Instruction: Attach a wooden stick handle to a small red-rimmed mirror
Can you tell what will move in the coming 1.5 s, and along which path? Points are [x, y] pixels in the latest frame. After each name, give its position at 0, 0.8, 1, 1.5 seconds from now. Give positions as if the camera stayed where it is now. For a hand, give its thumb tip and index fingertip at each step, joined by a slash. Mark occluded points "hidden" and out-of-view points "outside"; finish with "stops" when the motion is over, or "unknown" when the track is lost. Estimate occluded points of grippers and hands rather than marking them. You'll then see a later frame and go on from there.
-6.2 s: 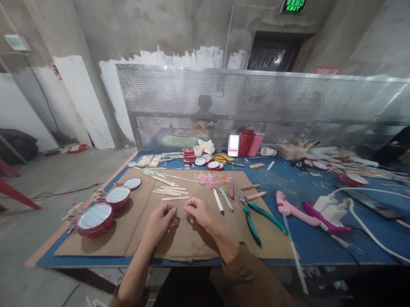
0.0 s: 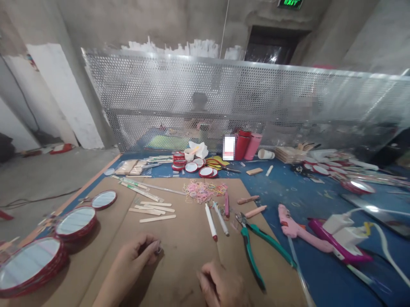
left hand: [161, 240]/[158, 253] [160, 239]/[158, 251] [158, 243]/[158, 251] [158, 235]/[158, 243]
right hand: [203, 270]/[202, 279] [175, 268]/[175, 267] [156, 242]/[151, 242] [161, 237]/[156, 241]

